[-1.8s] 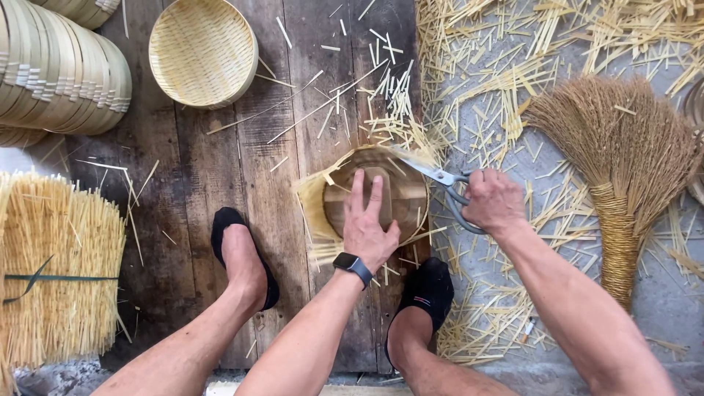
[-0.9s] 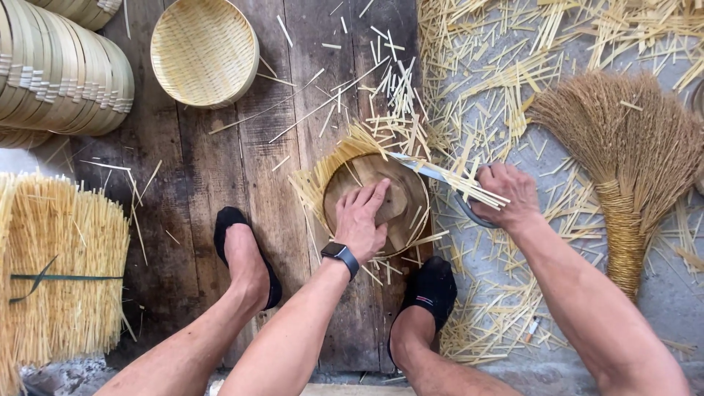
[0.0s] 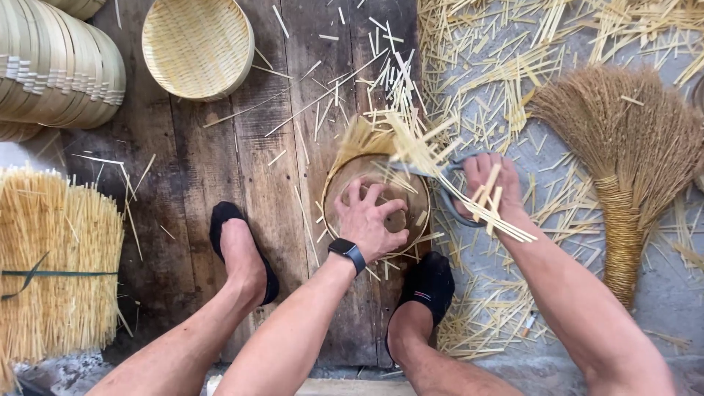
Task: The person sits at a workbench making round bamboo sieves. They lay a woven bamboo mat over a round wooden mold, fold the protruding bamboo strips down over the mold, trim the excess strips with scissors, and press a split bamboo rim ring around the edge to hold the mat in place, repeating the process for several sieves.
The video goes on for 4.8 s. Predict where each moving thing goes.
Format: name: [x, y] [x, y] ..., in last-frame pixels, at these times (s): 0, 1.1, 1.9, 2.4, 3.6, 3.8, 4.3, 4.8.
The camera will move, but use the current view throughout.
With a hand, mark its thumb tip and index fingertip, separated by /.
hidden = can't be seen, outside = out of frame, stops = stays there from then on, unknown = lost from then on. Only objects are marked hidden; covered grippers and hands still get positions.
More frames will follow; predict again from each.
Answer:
large metal scissors: [438, 176] [452, 184] [439, 181] [501, 177] [508, 194] stops
round wooden mold with handle: [375, 206] [371, 206] [370, 212] [371, 209] [390, 221] [388, 227] [393, 205] [400, 200]
round woven bamboo sieve: [375, 204] [372, 206] [370, 212] [372, 209] [390, 221] [388, 227] [393, 205] [390, 193]
left hand: [404, 236]/[401, 209] [381, 227]/[380, 170] [362, 235]/[398, 192] [376, 232]/[393, 183] [345, 195]/[337, 191] [345, 214]/[339, 211] [366, 238]/[370, 232] [364, 233]/[356, 214]
right hand: [467, 183]/[474, 174] [467, 188]/[485, 185] [461, 187]/[473, 177] [484, 172]/[499, 183] [437, 225]/[447, 221] [435, 228]/[439, 228] [432, 224]/[428, 230] [395, 232]/[426, 192]

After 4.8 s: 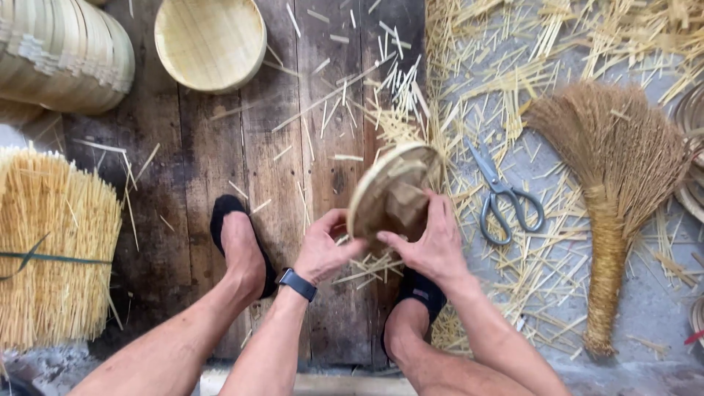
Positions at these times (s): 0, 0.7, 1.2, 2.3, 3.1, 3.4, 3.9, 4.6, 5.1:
round wooden mold with handle: [398, 198] [451, 216] [456, 222] [375, 198] [366, 201] [324, 222] hidden hidden hidden
round woven bamboo sieve: [387, 191] [348, 194] [351, 162] [211, 40] stops
woven bamboo mat: hidden outside outside outside outside [156, 125] [376, 200] [336, 180] [329, 171]
left hand: [360, 231]/[352, 212] [303, 219]/[309, 217] [310, 209]/[331, 201] [345, 178]/[349, 172] outside [223, 220]/[207, 190] [312, 205]/[297, 188] [294, 190]/[267, 173] [294, 183]/[275, 172]
right hand: [390, 230]/[422, 193] [478, 233]/[471, 210] [493, 240]/[490, 227] [458, 195]/[431, 184] [433, 211]/[427, 211] [461, 198]/[421, 190] [430, 212]/[431, 198] outside [684, 288]/outside

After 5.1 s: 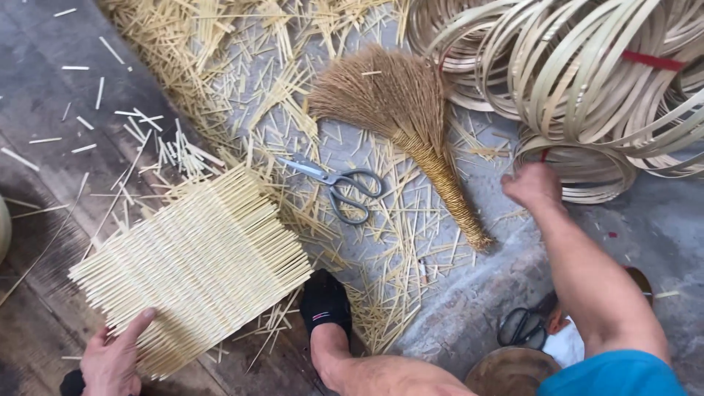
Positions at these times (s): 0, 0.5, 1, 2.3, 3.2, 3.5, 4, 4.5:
woven bamboo mat: [192, 272] [182, 280] [199, 266] [218, 284] stops
bundle of small bamboo rings: [576, 168] [559, 186] [495, 228] [387, 197] stops
single bamboo rim ring: hidden hidden hidden [394, 153] outside outside [210, 355] [179, 310]
left hand: [150, 313]/[129, 312] [132, 321]/[104, 324] [153, 309]/[137, 313] [135, 317]/[46, 330] [87, 367]/outside [109, 338]/[163, 392] [99, 335]/[124, 343] [74, 338]/[99, 337]
right hand: [501, 190]/[518, 188] [515, 145]/[527, 138] [425, 260]/[426, 250] [402, 221]/[402, 211] outside [177, 369]/[178, 361] [223, 268]/[222, 272] [236, 268]/[223, 247]

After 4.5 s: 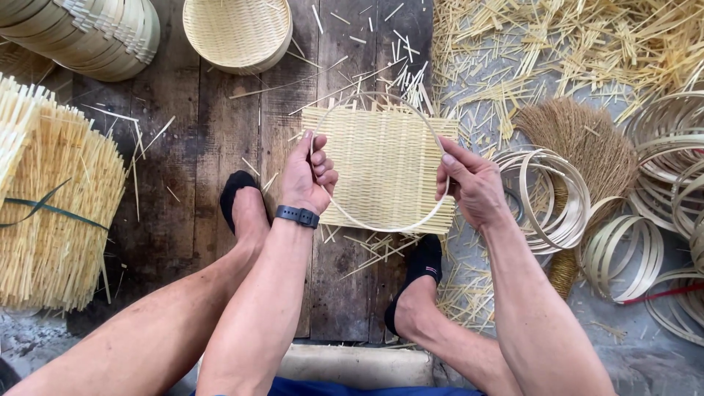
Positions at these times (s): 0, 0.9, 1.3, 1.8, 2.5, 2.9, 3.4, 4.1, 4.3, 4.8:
woven bamboo mat: [380, 169] [380, 169] [380, 169] [379, 178] [388, 176] [389, 173] [387, 173] [382, 187] [393, 152] [356, 167]
single bamboo rim ring: [381, 162] [375, 180] [378, 178] [378, 182] [388, 180] [388, 177] [386, 179] [382, 187] [391, 155] hidden
left hand: [307, 131]/[320, 141] [325, 174]/[321, 170] [329, 177]/[322, 171] [327, 177]/[322, 173] [383, 129]/[383, 127] [382, 128]/[382, 124] [379, 133]/[384, 125] [382, 142]/[379, 142] [401, 138]/[396, 116] [349, 223]/[353, 205]
right hand: [447, 158]/[439, 140] [425, 181]/[428, 170] [427, 178]/[433, 169] [428, 180]/[432, 172] [352, 222]/[359, 181] [349, 225]/[357, 185] [356, 212]/[358, 178] [441, 128]/[431, 132] [488, 203]/[483, 192] [499, 214]/[495, 204]

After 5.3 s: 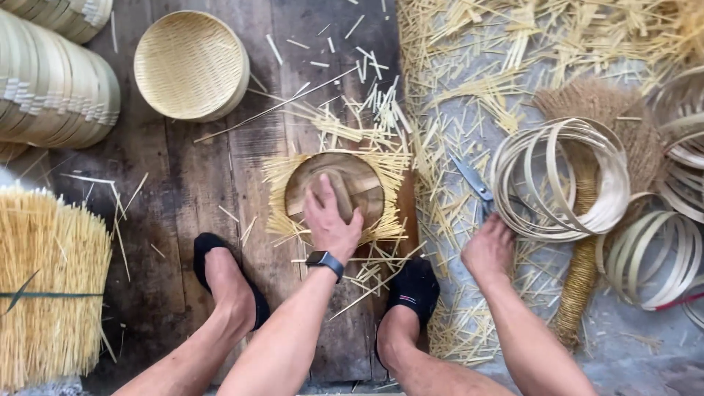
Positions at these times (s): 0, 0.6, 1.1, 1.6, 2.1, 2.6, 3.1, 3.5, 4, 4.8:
large metal scissors: [484, 196] [473, 229] [421, 203] [425, 199] [427, 194] [417, 191] [423, 189] stops
round wooden mold with handle: [334, 197] [344, 203] [352, 206] [356, 211] [356, 215] [361, 221] [356, 217] [356, 218] [354, 215] [351, 212]
woven bamboo mat: [336, 198] [348, 206] [354, 209] [358, 213] [356, 218] [360, 224] [353, 217] [352, 218] [351, 213] [351, 210]
left hand: [358, 211]/[320, 173] [361, 219]/[358, 184] [374, 221]/[360, 183] [374, 227]/[364, 187] [362, 237]/[373, 196] [351, 243]/[383, 212] [381, 248]/[379, 224] [376, 243]/[369, 235] [361, 233]/[344, 183] [375, 234]/[371, 197]
right hand: [474, 241]/[496, 213] [481, 257]/[489, 245] [422, 218]/[452, 201] [439, 211]/[457, 209] [448, 201]/[459, 198] [428, 203]/[450, 193] [447, 194]/[457, 186] [448, 195]/[461, 197] [444, 202]/[458, 195] [441, 194]/[450, 190]

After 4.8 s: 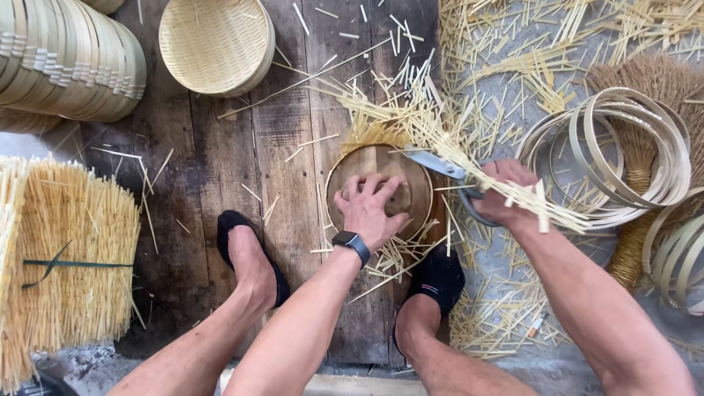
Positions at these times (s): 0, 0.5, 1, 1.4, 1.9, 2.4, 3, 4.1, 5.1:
large metal scissors: [460, 176] [446, 172] [451, 179] [443, 177] [488, 157] stops
round wooden mold with handle: [380, 197] [379, 196] [381, 202] [381, 208] [385, 207] [407, 209] [403, 209] [411, 199] [497, 207]
woven bamboo mat: [380, 195] [379, 196] [381, 202] [381, 208] [385, 207] [407, 209] [403, 209] [405, 193] [365, 149]
single bamboo rim ring: [380, 197] [379, 196] [381, 202] [381, 208] [385, 207] [407, 209] [403, 209] [405, 193] [365, 149]
left hand: [404, 220]/[401, 182] [405, 226]/[410, 202] [399, 237]/[401, 219] [385, 234]/[416, 205] [346, 151]/[342, 157] [401, 154]/[395, 156] [353, 201]/[348, 198] [366, 194]/[369, 178] [356, 207]/[370, 191]
right hand: [475, 181]/[485, 177] [467, 186]/[484, 175] [479, 197]/[490, 181] [472, 185]/[484, 168] [488, 209]/[495, 199] [445, 188]/[455, 188] [448, 215]/[451, 217] [385, 231]/[443, 181] [535, 225]/[506, 189]

